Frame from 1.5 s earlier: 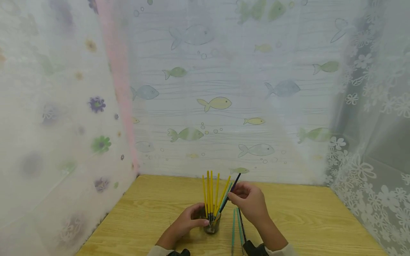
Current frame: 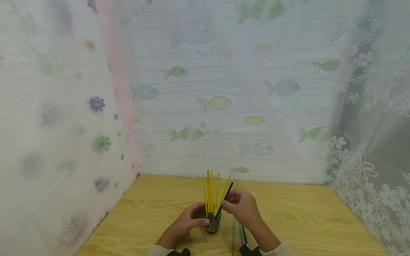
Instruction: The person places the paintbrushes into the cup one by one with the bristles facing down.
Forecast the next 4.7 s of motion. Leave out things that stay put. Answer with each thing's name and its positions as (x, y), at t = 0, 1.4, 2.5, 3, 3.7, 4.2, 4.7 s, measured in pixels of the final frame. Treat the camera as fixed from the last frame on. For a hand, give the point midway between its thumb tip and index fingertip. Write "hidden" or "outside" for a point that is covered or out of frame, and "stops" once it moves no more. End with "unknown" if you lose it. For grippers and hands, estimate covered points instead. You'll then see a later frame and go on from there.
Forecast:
right hand: (222, 200) (239, 189) (246, 220) (241, 227) (239, 227) (242, 226) (243, 216)

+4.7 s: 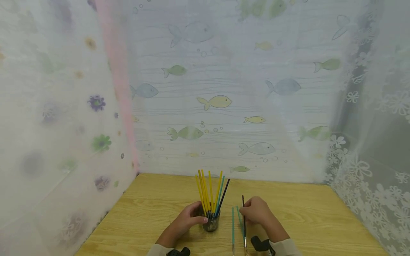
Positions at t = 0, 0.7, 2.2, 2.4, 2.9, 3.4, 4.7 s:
black paintbrush: (244, 221) (244, 205) (227, 195) (224, 198) (221, 204) (223, 206) (219, 199)
right hand: (241, 212) (242, 195) (228, 188) (223, 192) (219, 199) (227, 192) (237, 222)

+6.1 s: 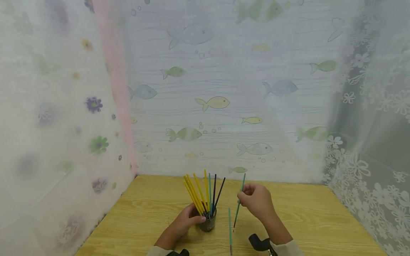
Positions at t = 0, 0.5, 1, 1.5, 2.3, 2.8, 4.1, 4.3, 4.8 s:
teal paintbrush: (239, 203) (230, 191) (222, 200) (219, 198) stops
teal paintbrush: (230, 232) (230, 232) (230, 232) (230, 232) (230, 233) (235, 231) (239, 202) (240, 197) (224, 195)
right hand: (238, 194) (230, 187) (221, 196) (220, 199) (223, 222) (235, 227) (233, 196) (233, 192) (220, 192)

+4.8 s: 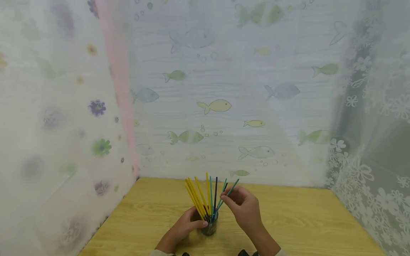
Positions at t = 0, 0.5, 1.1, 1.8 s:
teal paintbrush: (225, 198) (219, 204) stops
left hand: (205, 213) (205, 212) (206, 214) (167, 200)
right hand: (221, 195) (214, 205) (221, 200) (280, 195)

